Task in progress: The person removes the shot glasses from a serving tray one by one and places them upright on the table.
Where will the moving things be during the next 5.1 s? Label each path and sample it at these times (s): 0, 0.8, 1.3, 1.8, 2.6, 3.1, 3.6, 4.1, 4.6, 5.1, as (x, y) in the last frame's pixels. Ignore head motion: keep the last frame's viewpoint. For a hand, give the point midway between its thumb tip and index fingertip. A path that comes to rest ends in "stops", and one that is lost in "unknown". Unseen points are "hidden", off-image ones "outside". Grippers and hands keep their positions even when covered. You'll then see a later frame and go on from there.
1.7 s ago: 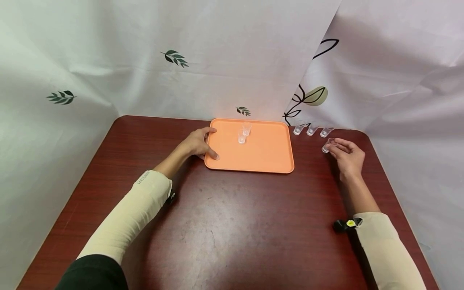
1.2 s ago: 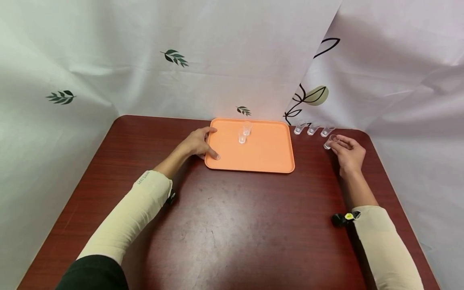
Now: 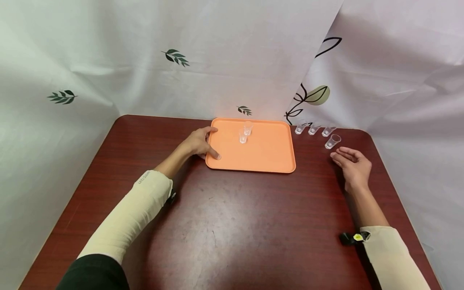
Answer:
clear shot glass: (244, 136) (244, 136) (244, 136) (244, 136) (244, 136) (244, 136) (244, 138) (255, 144) (273, 146) (290, 142)
right hand: (335, 150) (310, 148) (292, 141) (268, 142) (245, 137) (240, 135) (239, 137) (252, 141) (270, 141) (289, 137)

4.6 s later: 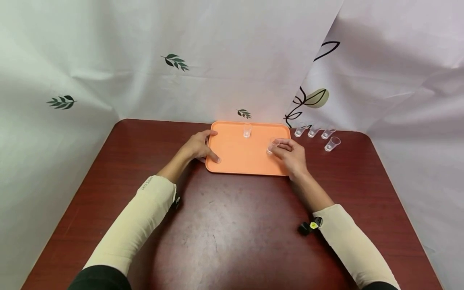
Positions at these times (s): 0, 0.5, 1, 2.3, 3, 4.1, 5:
clear shot glass: (273, 148) (290, 145) (304, 144) (318, 143) stops
right hand: (270, 143) (289, 140) (303, 141) (319, 143) (311, 148) (265, 136) (244, 127)

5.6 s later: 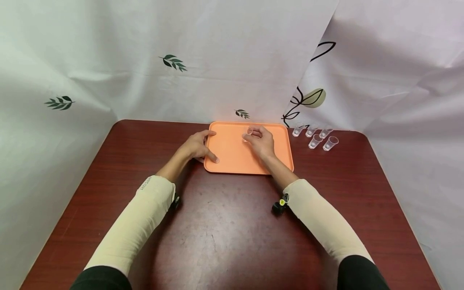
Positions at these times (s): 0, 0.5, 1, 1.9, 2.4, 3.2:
clear shot glass: (248, 135) (255, 144) (275, 146) (299, 143) stops
right hand: (243, 131) (251, 139) (272, 141) (299, 139) (297, 137) (298, 143)

